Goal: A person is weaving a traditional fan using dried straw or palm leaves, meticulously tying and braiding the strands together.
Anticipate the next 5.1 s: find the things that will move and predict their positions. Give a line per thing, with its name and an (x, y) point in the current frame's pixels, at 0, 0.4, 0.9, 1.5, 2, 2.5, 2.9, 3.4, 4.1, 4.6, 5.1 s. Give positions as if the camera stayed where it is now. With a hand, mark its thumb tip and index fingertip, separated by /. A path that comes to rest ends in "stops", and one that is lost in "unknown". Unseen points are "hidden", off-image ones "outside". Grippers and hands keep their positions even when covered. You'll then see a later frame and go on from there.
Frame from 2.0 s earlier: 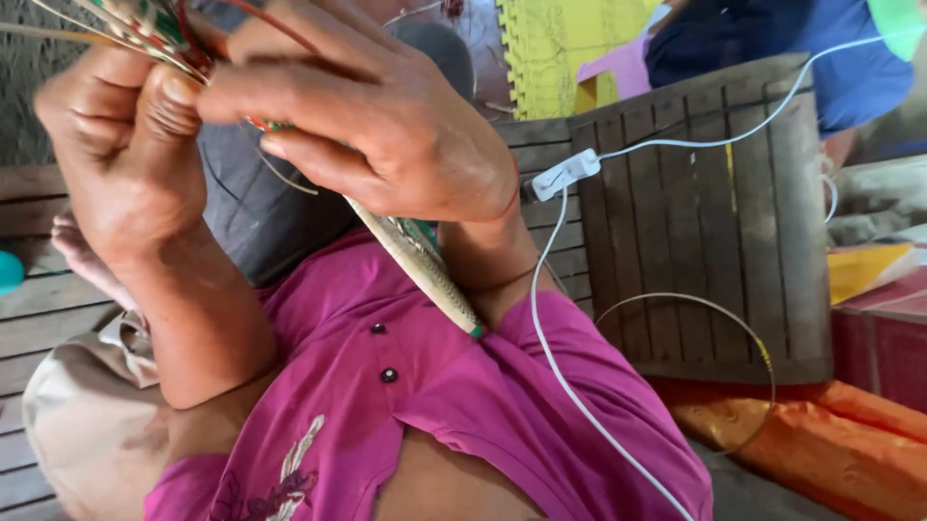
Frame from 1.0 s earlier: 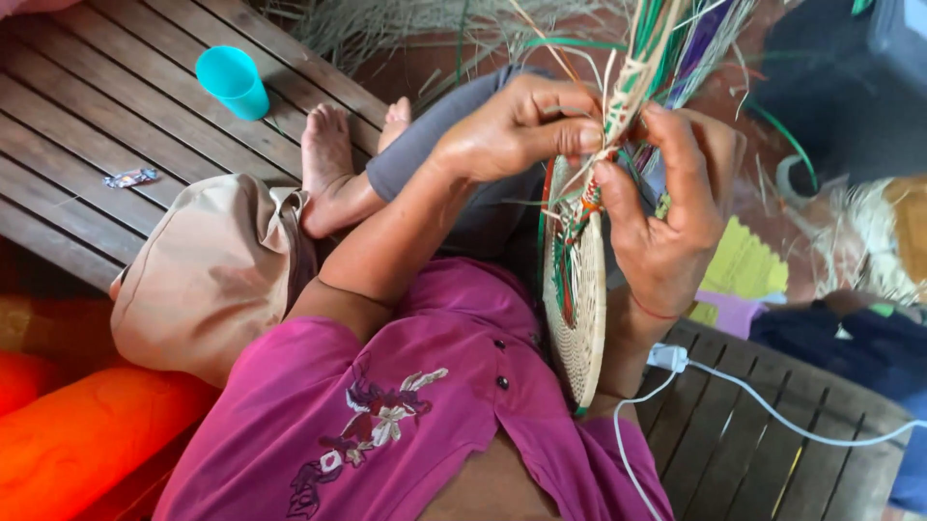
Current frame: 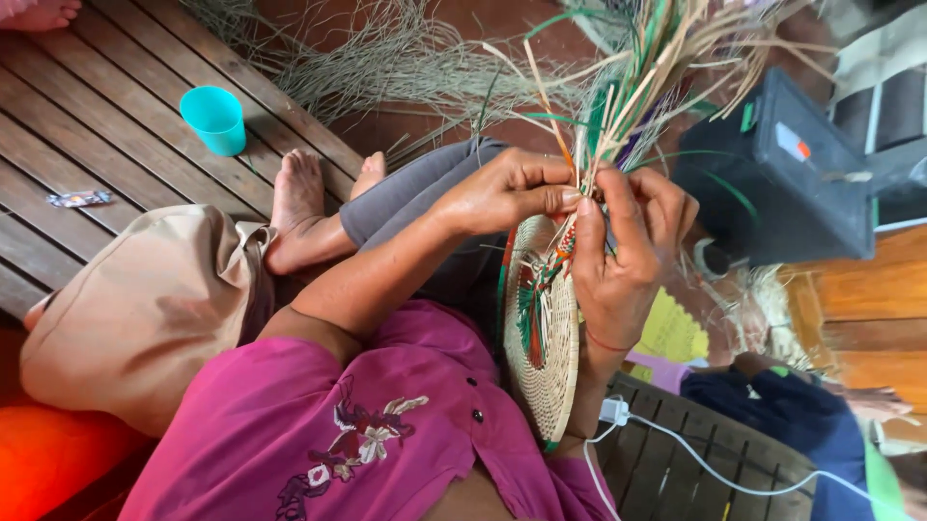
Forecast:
woven straw fan with loose strands: (550, 278) (546, 274) (549, 276) (543, 282) (545, 277) (555, 275) (557, 279) (552, 275) (585, 230) (600, 261) (593, 268)
left hand: (574, 201)/(589, 206) (582, 201)/(573, 219) (578, 197)/(579, 209) (585, 199)/(575, 216) (578, 195)/(583, 208) (580, 199)/(590, 206) (578, 203)/(581, 215) (585, 193)/(585, 206) (633, 130)/(641, 112) (640, 150)/(695, 147) (650, 175)/(690, 174)
right hand: (579, 204)/(594, 170) (568, 216)/(569, 207) (595, 201)/(600, 196) (550, 234)/(554, 221) (569, 220)/(619, 176) (581, 176)/(595, 170) (602, 186)/(607, 185) (570, 215)/(582, 205) (648, 118)/(654, 105) (706, 197)/(740, 162) (681, 144)/(693, 153)

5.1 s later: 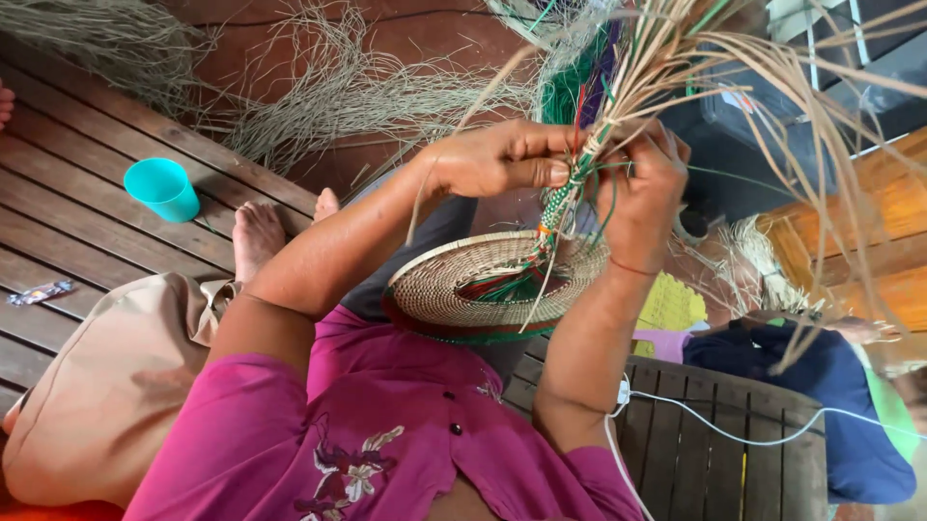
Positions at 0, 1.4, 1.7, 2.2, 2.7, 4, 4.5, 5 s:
woven straw fan with loose strands: (536, 266) (529, 264) (529, 264) (535, 270) (533, 273) (528, 266) (547, 253) (545, 250)
left hand: (565, 171)/(601, 164) (569, 173)/(575, 181) (582, 176)/(570, 184) (583, 169)/(577, 185) (571, 196)/(578, 202) (573, 179)/(562, 196) (588, 142)/(605, 143) (579, 143)/(595, 136)
right hand: (587, 138)/(599, 144) (568, 190)/(576, 180) (575, 193)/(582, 188) (573, 186)/(592, 177) (582, 174)/(588, 171) (573, 194)/(566, 188) (610, 177)/(619, 161) (583, 233)/(571, 215)

